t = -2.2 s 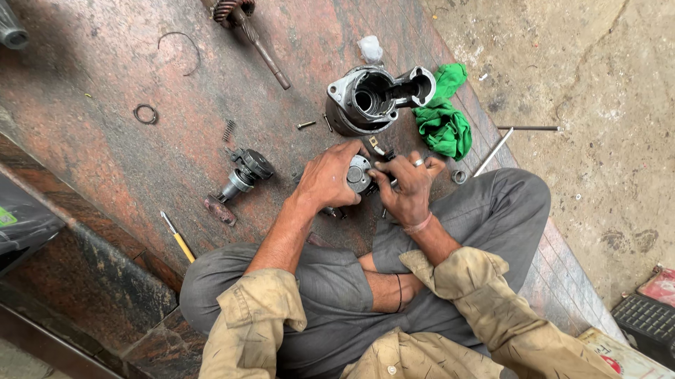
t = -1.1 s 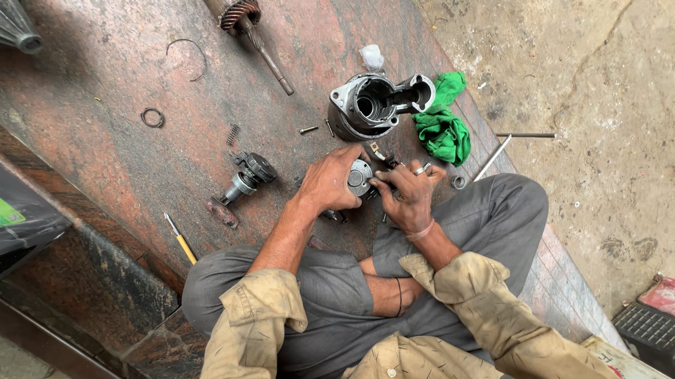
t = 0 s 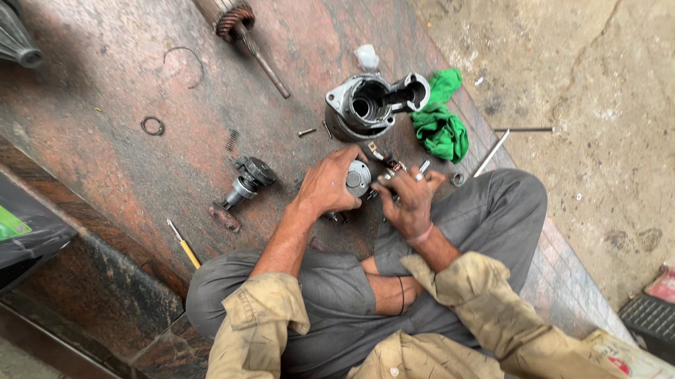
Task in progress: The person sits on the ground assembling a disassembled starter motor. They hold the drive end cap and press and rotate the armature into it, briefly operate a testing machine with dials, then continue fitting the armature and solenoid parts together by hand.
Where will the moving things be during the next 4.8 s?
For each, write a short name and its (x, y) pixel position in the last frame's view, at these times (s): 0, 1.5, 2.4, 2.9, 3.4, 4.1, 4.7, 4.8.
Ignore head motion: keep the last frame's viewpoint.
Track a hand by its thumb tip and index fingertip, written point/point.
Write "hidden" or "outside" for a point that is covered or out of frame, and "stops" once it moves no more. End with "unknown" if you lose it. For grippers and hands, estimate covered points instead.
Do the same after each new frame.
black cylindrical motor housing with silver end cap: (356, 179) (348, 181) (346, 183) (346, 182) (347, 182) (344, 185) stops
left hand: (357, 199)/(360, 160) (350, 202)/(353, 163) (349, 201)/(350, 164) (348, 203)/(350, 164) (350, 202)/(351, 163) (345, 206)/(346, 167) stops
right hand: (373, 181)/(379, 180) (367, 183)/(375, 181) (367, 184)/(374, 182) (365, 185)/(372, 180) (359, 192)/(368, 189) (360, 181)/(370, 181) (356, 183)/(366, 182) (354, 184)/(364, 181)

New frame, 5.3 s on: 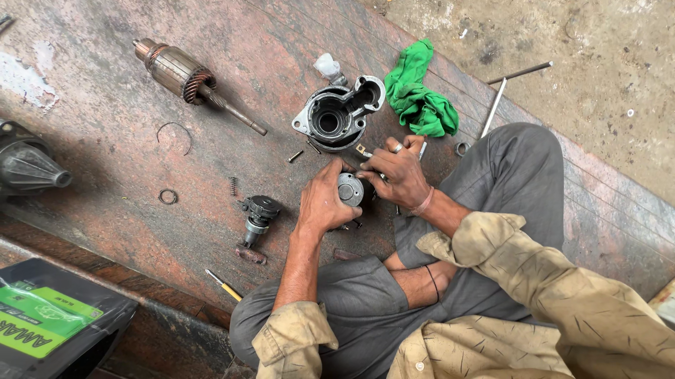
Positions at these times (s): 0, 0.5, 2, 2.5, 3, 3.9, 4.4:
right hand: (360, 177)/(367, 171) (363, 177)/(370, 171) (367, 185)/(375, 181) (366, 188)/(375, 185) (367, 182)/(375, 178) stops

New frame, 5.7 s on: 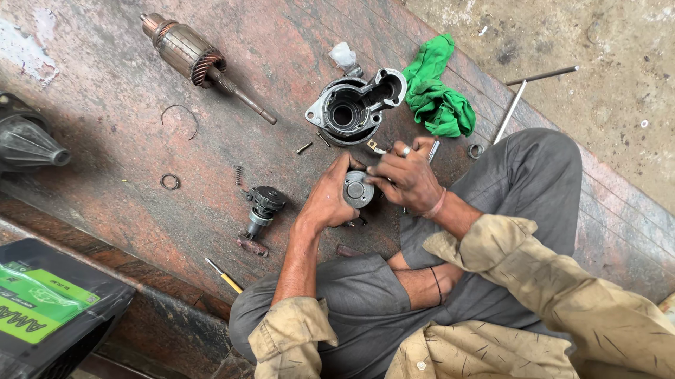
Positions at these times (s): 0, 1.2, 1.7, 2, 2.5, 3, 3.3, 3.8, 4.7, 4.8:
thin red and black scraping tool: hidden hidden hidden hidden hidden (389, 195) (390, 202) (392, 212) (399, 201) (399, 201)
left hand: (358, 209)/(357, 171) (349, 207)/(368, 178) (355, 207)/(374, 171) (363, 203)/(373, 179) (363, 212)/(376, 180) (365, 216)/(376, 182) (371, 216)/(376, 181) (376, 216)/(376, 181) (367, 208)/(371, 175) (370, 209)/(371, 177)
right hand: (367, 183)/(372, 174) (375, 184)/(380, 178) (376, 184)/(381, 178) (381, 194)/(384, 187) (387, 210)/(393, 205) (393, 198)/(392, 189) (395, 211)/(397, 210) (400, 212)/(399, 210) (397, 206)/(399, 205) (397, 210)/(395, 206)

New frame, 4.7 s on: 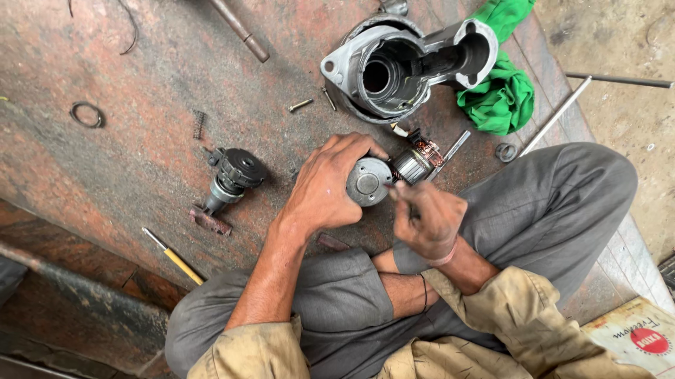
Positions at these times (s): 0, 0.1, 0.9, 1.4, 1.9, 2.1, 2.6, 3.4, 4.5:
thin red and black scraping tool: (399, 191) (399, 190) (405, 189) (417, 201) (429, 214) (443, 201) (506, 129) outside outside
left hand: (361, 193)/(377, 156) (364, 195)/(376, 157) (364, 192)/(376, 153) (364, 192)/(372, 153) (340, 202)/(371, 158) (361, 212)/(376, 138) (286, 324)/(276, 334) unknown
right hand: (395, 195)/(399, 195) (393, 199)/(394, 195) (404, 193)/(407, 190) (395, 197)/(399, 196) (417, 207)/(424, 200) (428, 198)/(433, 191) (496, 142)/(495, 135) outside outside

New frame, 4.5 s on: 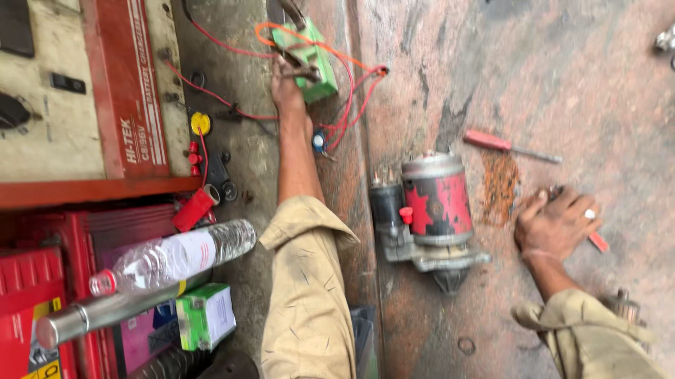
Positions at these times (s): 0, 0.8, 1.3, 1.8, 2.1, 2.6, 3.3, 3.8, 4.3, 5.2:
thin red and black scraping tool: (595, 238) (597, 242) (597, 240) (597, 241) (596, 242) (597, 241) (595, 239) (591, 231) (523, 267) outside
left hand: (273, 31)/(286, 18) (282, 44)/(290, 29) (279, 41)/(292, 29) (205, 73)/(140, 40) (151, 115)/(70, 59) (150, 115)/(75, 60) (150, 119)/(84, 69) (177, 116)/(167, 108) (225, 212)/(181, 181) outside
right hand: (541, 193)/(562, 191) (544, 201)/(565, 195) (546, 199)/(566, 196) (546, 201)/(564, 199) (546, 201)/(564, 199) (548, 201)/(566, 198) (545, 199)/(565, 194) (533, 176)/(553, 174) (523, 287)/(516, 267) outside

